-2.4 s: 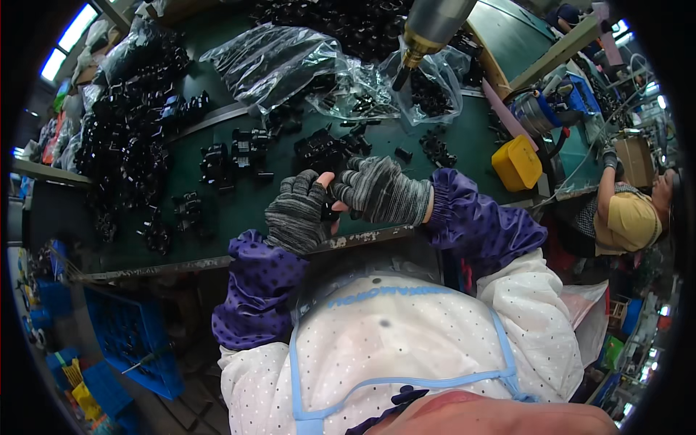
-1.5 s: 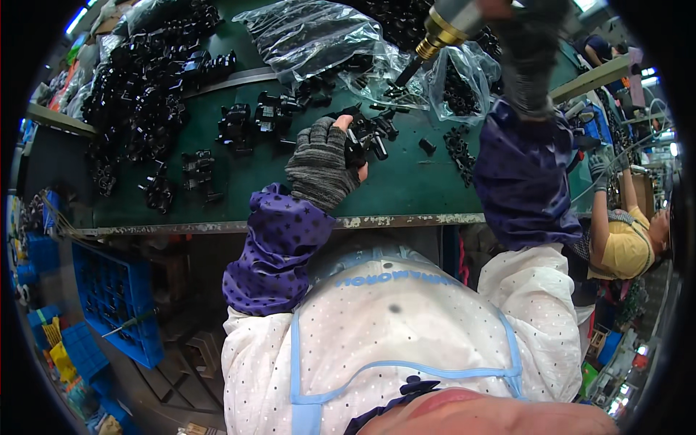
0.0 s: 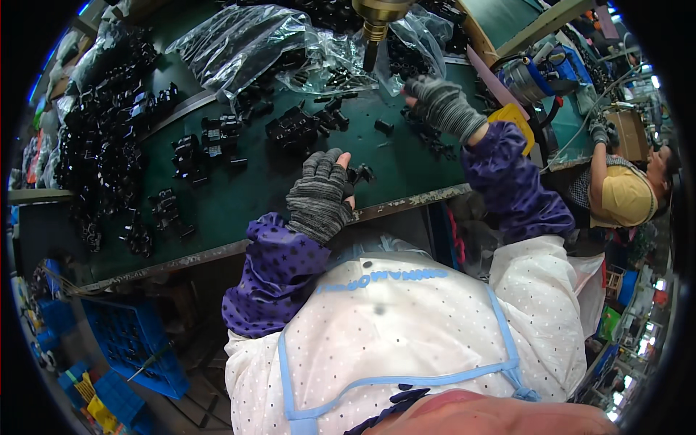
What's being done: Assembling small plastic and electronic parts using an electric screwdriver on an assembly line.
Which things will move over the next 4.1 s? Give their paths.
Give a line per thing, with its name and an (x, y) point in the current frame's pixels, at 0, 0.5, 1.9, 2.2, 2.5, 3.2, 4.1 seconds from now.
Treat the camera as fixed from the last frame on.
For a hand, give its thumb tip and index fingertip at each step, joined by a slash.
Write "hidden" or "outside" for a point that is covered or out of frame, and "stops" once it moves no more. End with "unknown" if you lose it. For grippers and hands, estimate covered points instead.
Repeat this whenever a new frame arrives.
small black cap: hidden hidden hidden hidden (398, 121) (363, 148) hidden
left hand: (346, 196)/(347, 154) (347, 193)/(349, 166) (345, 196)/(357, 166) (345, 194)/(342, 151) (344, 196)/(342, 156) (342, 187)/(349, 164) (340, 178)/(345, 154)
right hand: (398, 103)/(401, 87) (407, 112)/(403, 111) (393, 138)/(384, 124) (401, 74)/(404, 59) (404, 129)/(399, 117) (361, 157)/(360, 144) (358, 164)/(357, 134)

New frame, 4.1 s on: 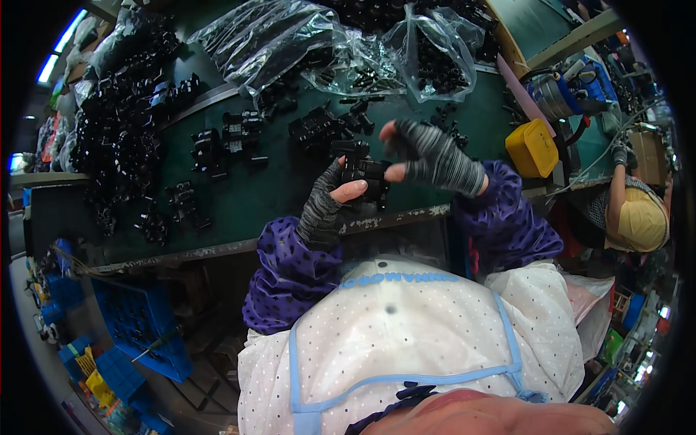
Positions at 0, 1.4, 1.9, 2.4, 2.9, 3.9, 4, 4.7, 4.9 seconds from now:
electric screwdriver with brass tip: (366, 15) (366, 15) (366, 15) (366, 15) (419, 54) hidden hidden hidden (386, 32)
black plastic assembly: (242, 134) (281, 186) (323, 192) (348, 187) (351, 174) (363, 188) stops
left hand: (361, 183)/(368, 159) (279, 201)/(249, 179) (323, 205)/(321, 162) (353, 191)/(337, 147) (354, 178)/(334, 134) (355, 200)/(365, 168) (358, 202)/(367, 170) (362, 203)/(379, 176) (360, 200)/(379, 178)
right hand: (380, 171)/(382, 139) (348, 95)/(342, 87) (356, 167)/(349, 158) (362, 174)/(364, 153) (426, 38)/outside (454, 108)/(451, 101) (450, 106)/(448, 99) (381, 172)/(376, 161) (390, 173)/(385, 163)

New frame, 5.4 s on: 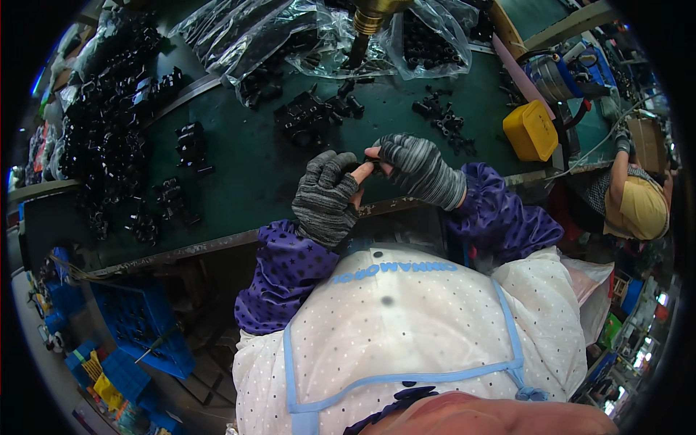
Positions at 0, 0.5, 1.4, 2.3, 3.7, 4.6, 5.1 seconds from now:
black plastic assembly: (361, 173) (359, 170) (360, 171) (430, 5) hidden hidden hidden
black plastic assembly: (191, 147) (191, 147) (191, 147) (191, 147) (280, 166) (340, 175) (346, 161)
left hand: (353, 189)/(371, 165) (352, 186)/(359, 152) (349, 170)/(354, 147) (386, 234)/(322, 110) (282, 186)/(271, 131) (349, 179)/(335, 130) (352, 171)/(333, 119)
right hand: (379, 170)/(368, 150) (407, 66)/(412, 55) (364, 143)/(363, 130) (445, 7)/(420, 0) (375, 83)/(370, 73) (354, 176)/(355, 147) outside

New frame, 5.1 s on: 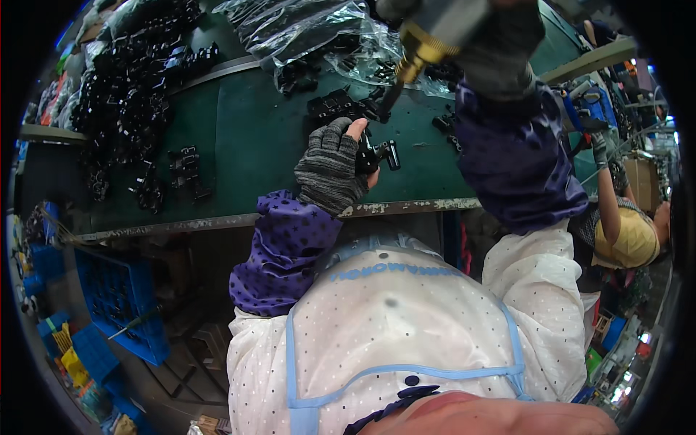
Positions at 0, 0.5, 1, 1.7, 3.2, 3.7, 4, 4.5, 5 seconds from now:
electric screwdriver with brass tip: (440, 27) (456, 59) (426, 24) stops
black plastic assembly: (372, 157) (381, 157) (373, 173) stops
small black cap: hidden hidden hidden hidden hidden (402, 133) (389, 133) stops
left hand: (371, 170)/(364, 118) (377, 166)/(371, 114) (363, 188)/(380, 155) (366, 186)/(384, 157) (364, 187)/(377, 145) (368, 176)/(366, 152) (363, 167)/(374, 148) stops
right hand: outside (457, 49)/outside (448, 104)/(451, 93) (401, 157)/(401, 145) (424, 78)/(433, 69) (404, 142)/(400, 129) (390, 143)/(384, 126) (383, 147)/(383, 125) (385, 142)/(385, 127)

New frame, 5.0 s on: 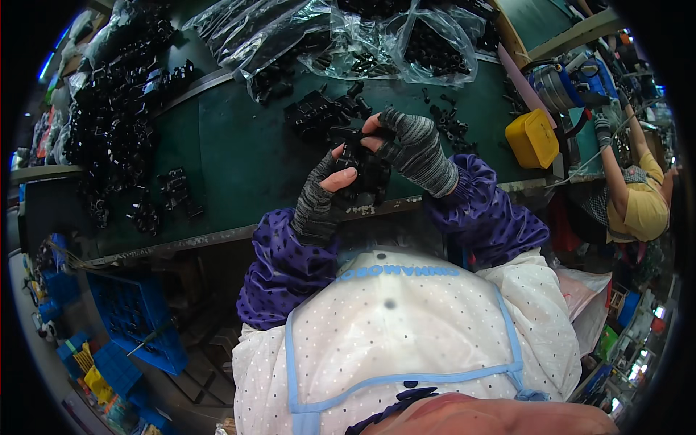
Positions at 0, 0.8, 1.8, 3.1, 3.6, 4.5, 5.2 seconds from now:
electric screwdriver with brass tip: (381, 12) (381, 12) (381, 12) hidden hidden (432, 48) (418, 59)
black plastic assembly: (175, 190) (175, 190) (161, 213) (332, 180) (351, 180) (361, 165) (374, 160)
left hand: (349, 170)/(362, 144) (347, 177)/(356, 150) (193, 175)/(171, 165) (337, 196)/(328, 143) (356, 182)/(341, 136) (365, 171)/(352, 119) (378, 170)/(356, 116)
right hand: (366, 141)/(364, 125) (384, 187)/(381, 140) (434, 10)/(426, 6) (367, 162)/(361, 149) (370, 151)/(365, 119) (426, 73)/outside (435, 28)/outside

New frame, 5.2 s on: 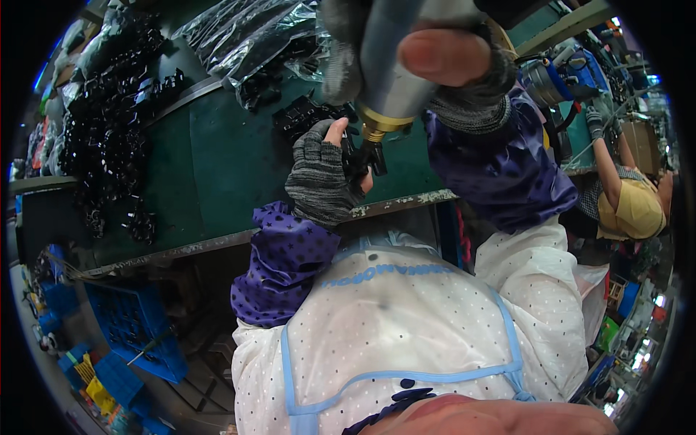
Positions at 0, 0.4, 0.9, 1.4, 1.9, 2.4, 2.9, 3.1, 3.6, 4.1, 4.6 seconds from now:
electric screwdriver with brass tip: (400, 60) (457, 45) (428, 37) (406, 32) (389, 30) (389, 30) (389, 30) (389, 30) (389, 30) (389, 30) hidden
black plastic assembly: (360, 162) (368, 172) (356, 174) (356, 176) (358, 179) (358, 178) (358, 178) (359, 179) (355, 181) stops
small black cap: hidden hidden hidden hidden hidden hidden hidden hidden (383, 134) (363, 146) hidden
left hand: (366, 172)/(342, 119) (369, 188)/(360, 132) (353, 188)/(355, 155) (352, 189)/(355, 160) (349, 190)/(370, 165) (350, 193)/(369, 168) (347, 195)/(367, 170) (349, 196)/(366, 167) (334, 171)/(343, 150) (335, 175)/(346, 153) (332, 173)/(334, 150)
right hand: (408, 28)/outside (461, 30)/outside (438, 104)/(440, 98) (430, 101)/(428, 95) (378, 139)/(371, 147) (376, 163)/(365, 150) (432, 92)/(425, 78) (412, 70)/(415, 60) (385, 142)/(379, 125) (360, 153)/(359, 139) (361, 153)/(359, 126)

